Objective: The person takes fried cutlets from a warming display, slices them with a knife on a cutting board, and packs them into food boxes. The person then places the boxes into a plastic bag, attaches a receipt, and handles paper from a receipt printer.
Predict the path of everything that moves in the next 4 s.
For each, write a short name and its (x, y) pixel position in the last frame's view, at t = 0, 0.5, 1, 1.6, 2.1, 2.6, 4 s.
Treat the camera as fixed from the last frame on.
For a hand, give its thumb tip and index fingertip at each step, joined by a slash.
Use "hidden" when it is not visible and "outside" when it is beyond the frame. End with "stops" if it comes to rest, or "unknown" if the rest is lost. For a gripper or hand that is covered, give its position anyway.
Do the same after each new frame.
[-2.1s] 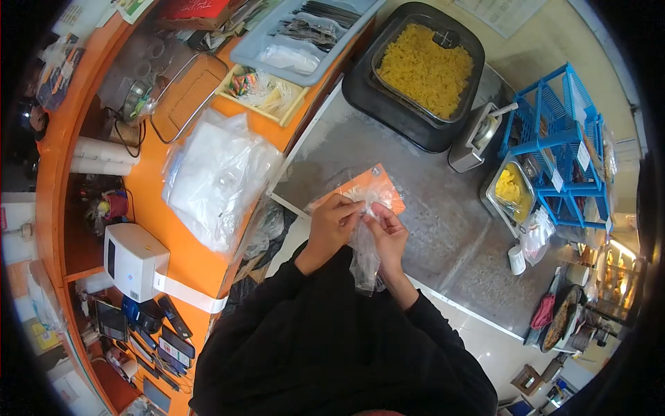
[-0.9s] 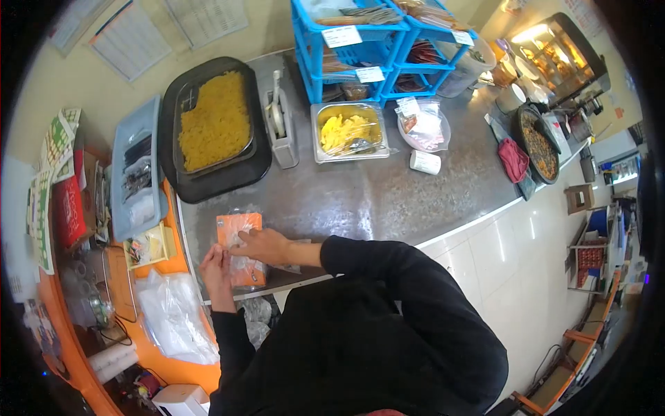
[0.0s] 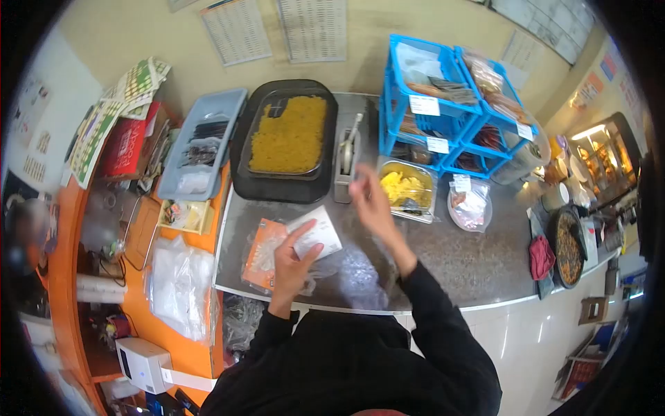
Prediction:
white printed receipt: (315, 234) (257, 236) (259, 234) (252, 234) (254, 239) (235, 250) (276, 255)
left hand: (326, 249)/(318, 223) (275, 256)/(249, 217) (276, 255)/(250, 214) (268, 254)/(248, 215) (263, 251)/(246, 215) (248, 261)/(215, 222) (278, 279)/(270, 275)
right hand: (350, 192)/(357, 171) (291, 206)/(291, 212) (345, 133)/(345, 135) (342, 173)/(354, 167) (348, 205)/(353, 206) (229, 225)/(229, 214) (354, 198)/(356, 198)

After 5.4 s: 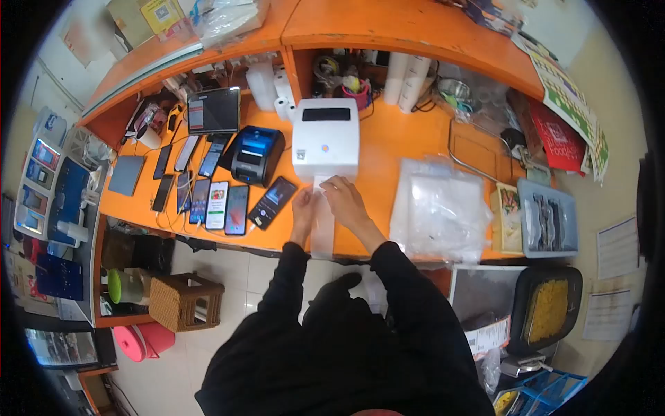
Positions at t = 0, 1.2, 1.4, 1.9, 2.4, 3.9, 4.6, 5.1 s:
orange food box in clear plastic bag: (486, 335) (486, 335) (494, 342) (482, 334) (543, 144) hidden hidden hidden
white printed receipt: (488, 337) (488, 337) (490, 338) (480, 332) (559, 153) hidden hidden hidden
long white label paper strip: (323, 220) (324, 202) (324, 202) (324, 202) (324, 202) (326, 210) (321, 225) (321, 240)
left hand: (318, 192)/(319, 186) (473, 334)/(482, 333) (481, 341)/(488, 340) (480, 334)/(482, 318) (505, 147)/(502, 104) (320, 219)/(318, 219) (323, 255)/(326, 250) (316, 287)/(319, 284)
right hand: (329, 194)/(326, 187) (495, 365)/(499, 363) (477, 353)/(486, 354) (468, 353)/(470, 353) (583, 178)/(576, 159) (336, 182)/(335, 191) (332, 178)/(334, 189) (326, 206)/(324, 206)

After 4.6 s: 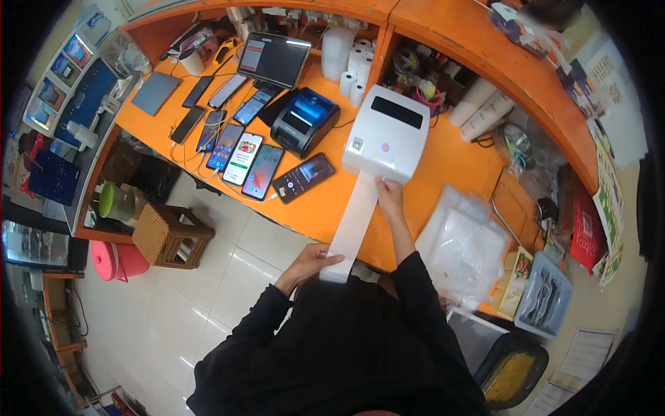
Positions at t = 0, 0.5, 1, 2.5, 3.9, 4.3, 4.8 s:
long white label paper strip: (352, 226) (348, 238) (350, 241) (352, 216) (360, 217) (375, 245) (375, 245)
short white label piece: hidden hidden hidden hidden (329, 276) (435, 346) outside
left hand: (343, 257)/(346, 252) (324, 286)/(327, 283) (325, 285)/(327, 283) (326, 248)/(322, 257) (340, 262)/(335, 256) (448, 341)/(443, 339) outside/(478, 413)
right hand: (376, 177)/(374, 189) (363, 206)/(359, 204) (345, 257)/(345, 252) (324, 238)/(330, 244) (343, 234)/(345, 244) (425, 405)/(423, 404) outside

